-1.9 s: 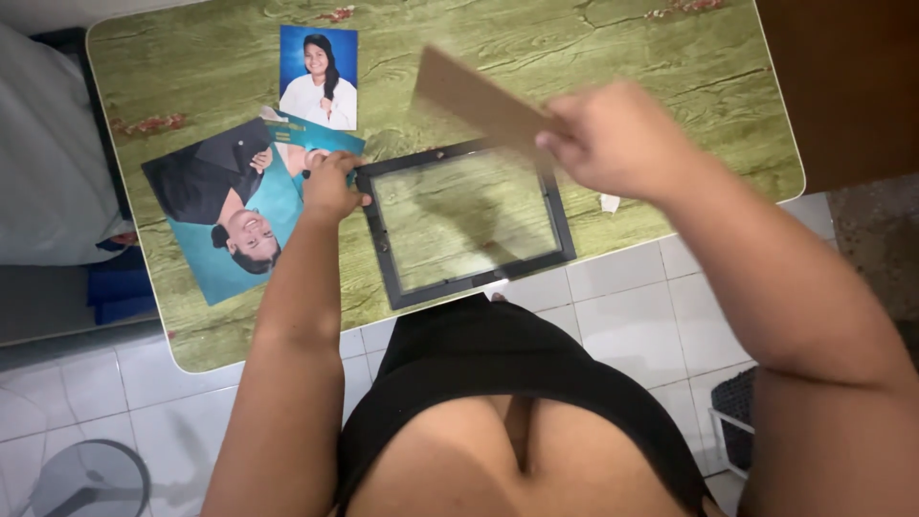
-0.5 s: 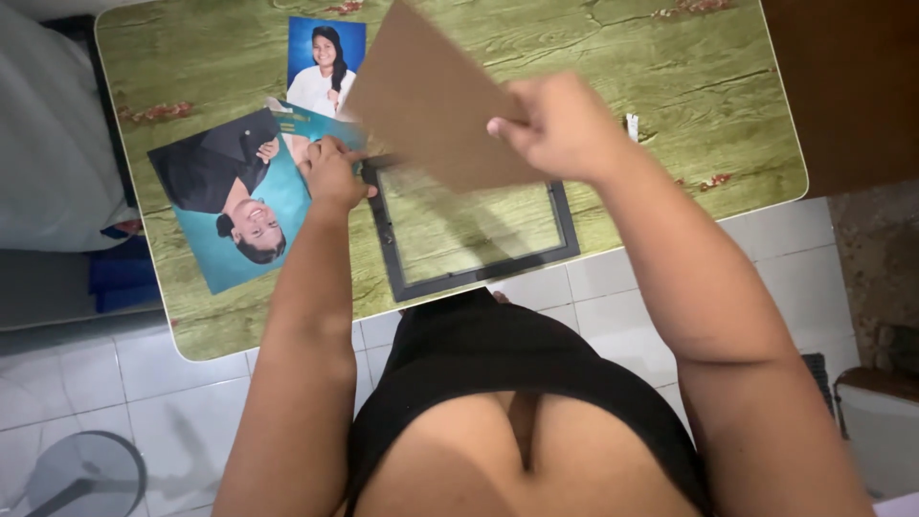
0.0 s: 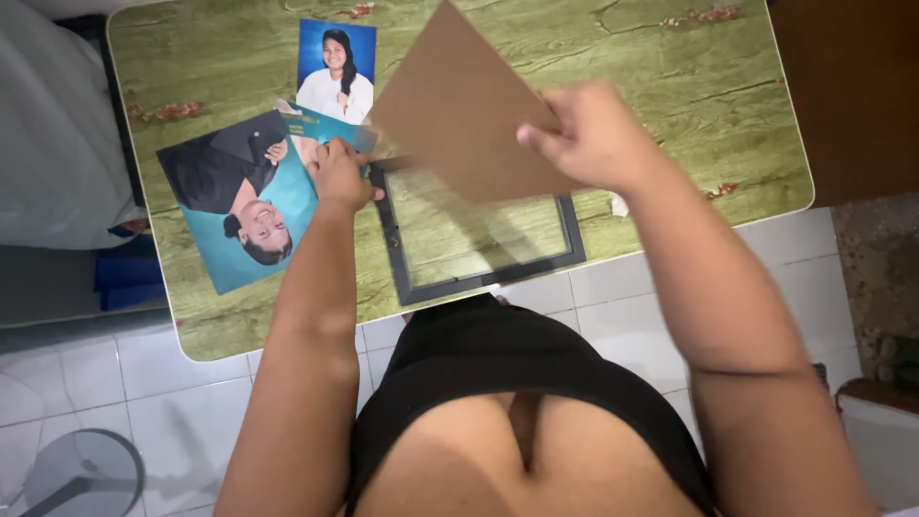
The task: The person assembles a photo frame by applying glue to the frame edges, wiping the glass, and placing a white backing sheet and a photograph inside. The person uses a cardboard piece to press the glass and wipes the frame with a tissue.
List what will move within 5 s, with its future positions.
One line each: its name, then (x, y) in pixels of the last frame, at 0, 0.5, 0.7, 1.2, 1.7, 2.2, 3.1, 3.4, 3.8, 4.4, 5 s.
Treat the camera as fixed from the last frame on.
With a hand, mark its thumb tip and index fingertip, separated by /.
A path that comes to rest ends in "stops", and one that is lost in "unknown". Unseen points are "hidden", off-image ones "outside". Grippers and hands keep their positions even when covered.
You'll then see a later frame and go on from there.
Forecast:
brown cardboard backing board: (467, 115) (583, 114) (620, 149) (676, 208) (794, 113) (771, 116) (707, 100) (697, 97) (682, 96) (723, 74) (620, 32)
left hand: (379, 179)/(369, 156) (381, 196)/(374, 160) (380, 193)/(374, 160) (375, 191)/(373, 159) (504, 247)/(502, 203) (506, 257)/(500, 215) (458, 227)/(415, 192) (455, 225)/(425, 212) (451, 197)/(462, 168) (462, 213)/(499, 168) (387, 218)/(370, 189)
right hand: (527, 132)/(526, 122) (618, 160)/(634, 162) (655, 183)/(666, 179) (712, 217)/(722, 213) (783, 152)/(792, 153) (766, 157)/(780, 167) (724, 128)/(724, 123) (715, 128)/(716, 125) (702, 137)/(706, 139) (730, 134)/(729, 130) (657, 51)/(661, 50)

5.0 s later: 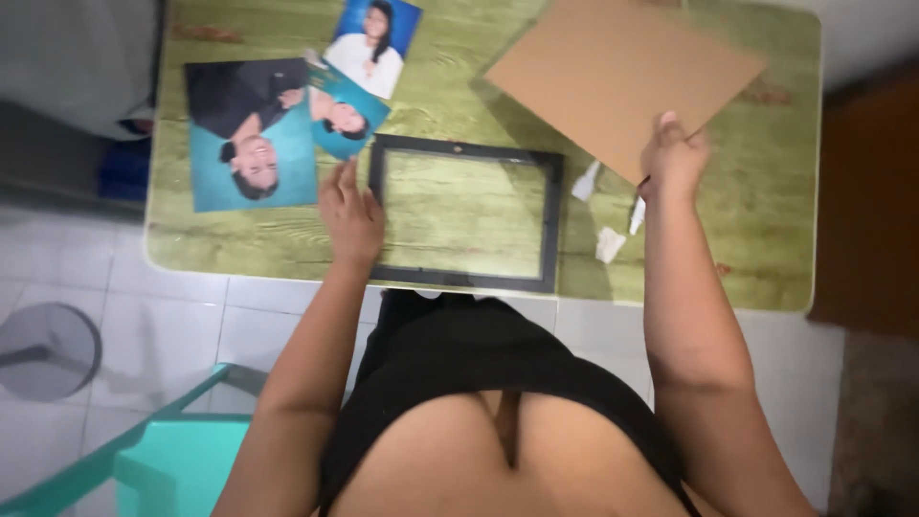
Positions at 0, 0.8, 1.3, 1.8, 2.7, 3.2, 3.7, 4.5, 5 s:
brown cardboard backing board: (625, 75) (515, 73) (503, 90) stops
left hand: (365, 188)/(353, 154) (349, 232)/(329, 202) (370, 237)/(363, 225) (370, 238)/(362, 228) (304, 200)/(309, 193) (318, 327)/(324, 354) (341, 320)/(345, 292) (368, 280)/(359, 264) (366, 280)/(361, 255)
right hand: (670, 109)/(677, 110) (595, 112)/(588, 110) (539, 233)/(563, 212) (505, 243)/(510, 222) (522, 231)/(520, 228) (517, 238)/(512, 234) (446, 255)/(456, 223) (395, 270)/(391, 261) (387, 285)/(369, 257)

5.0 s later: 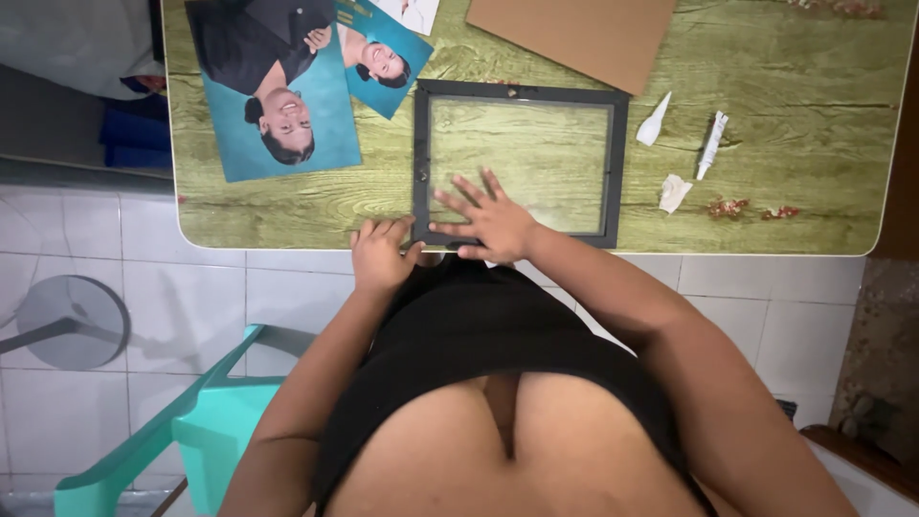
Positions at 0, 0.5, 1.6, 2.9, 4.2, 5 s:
left hand: (422, 246)/(413, 220) (421, 248)/(416, 221) (419, 246)/(414, 223) (417, 247)/(414, 224) (418, 248)/(416, 225) (423, 151)/(407, 145)
right hand: (452, 253)/(428, 224) (451, 192)/(426, 168) (565, 136)/(573, 103) (425, 189)/(442, 133) (440, 206)/(446, 157) (555, 106)/(563, 84)

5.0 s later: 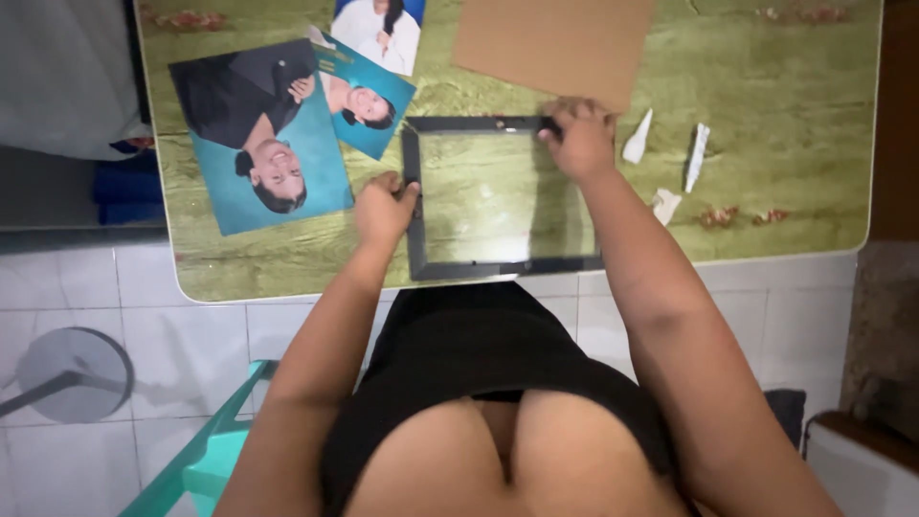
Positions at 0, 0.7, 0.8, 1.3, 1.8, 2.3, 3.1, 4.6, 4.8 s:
left hand: (414, 186)/(398, 181) (416, 177)/(404, 171) (416, 177)/(404, 171) (417, 177)/(406, 173) (418, 176)/(405, 171) (421, 172)/(406, 172) stops
right hand: (541, 133)/(547, 110) (447, 137)/(438, 121) (447, 136)/(437, 122) (447, 136)/(440, 123) (447, 138)/(439, 123) (445, 141)/(436, 125) (445, 148)/(430, 132) (444, 165)/(435, 123) (448, 168)/(437, 125)

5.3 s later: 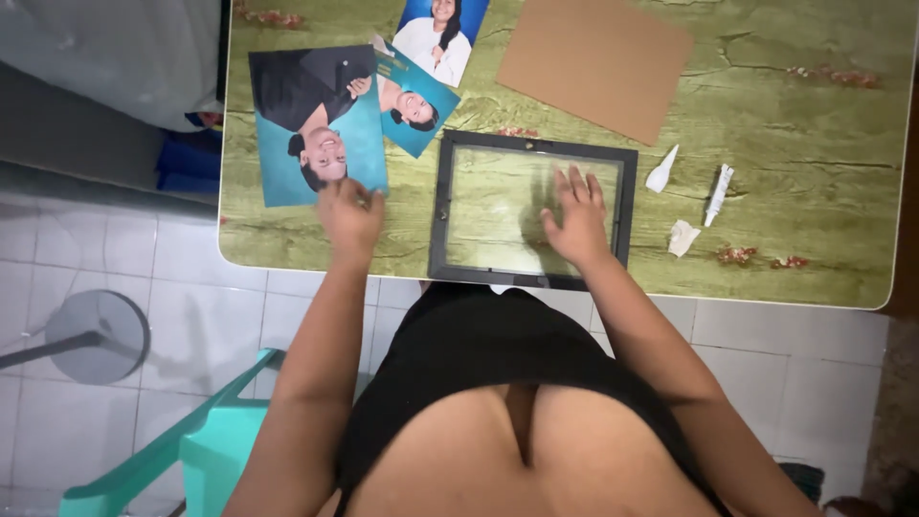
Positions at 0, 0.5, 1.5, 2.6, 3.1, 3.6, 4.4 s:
large portrait photo of a woman in black: (319, 125) (313, 120) (301, 128) outside (506, 322) (504, 329) (722, 256)
left hand: (378, 192)/(362, 194) (390, 184)/(352, 149) (212, 98)/outside (394, 100)/(400, 88) (426, 224)/(440, 218) (527, 337)/(542, 341) (694, 277)/(735, 283)
right hand: (542, 213)/(554, 169) (540, 232)/(549, 191) (523, 185)/(556, 124) outside (612, 375)/(589, 369) (607, 355)/(607, 352) (836, 275)/(848, 266)

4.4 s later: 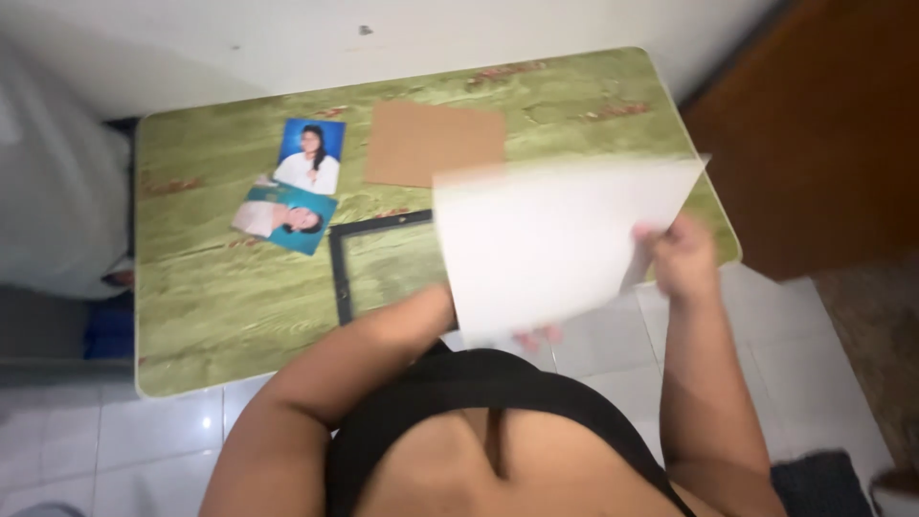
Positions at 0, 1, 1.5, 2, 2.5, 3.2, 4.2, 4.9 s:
large portrait photo of a woman in black: (553, 244) (588, 138) (586, 152) (551, 176) (483, 167) (467, 152) (433, 231) (425, 274)
left hand: (510, 258)/(550, 254) (380, 230)/(412, 243) (381, 242)/(374, 230) (315, 187)/(346, 192) (381, 226)/(371, 172) (364, 202)/(361, 163) (353, 269)/(343, 246) (369, 320)/(357, 311)
right hand: (634, 228)/(639, 219) (718, 201)/(710, 170) (711, 207)/(704, 182) (704, 254)/(705, 289) (598, 282)/(557, 283) (580, 243)/(580, 214) (499, 227)/(491, 221) (488, 277)/(480, 245)

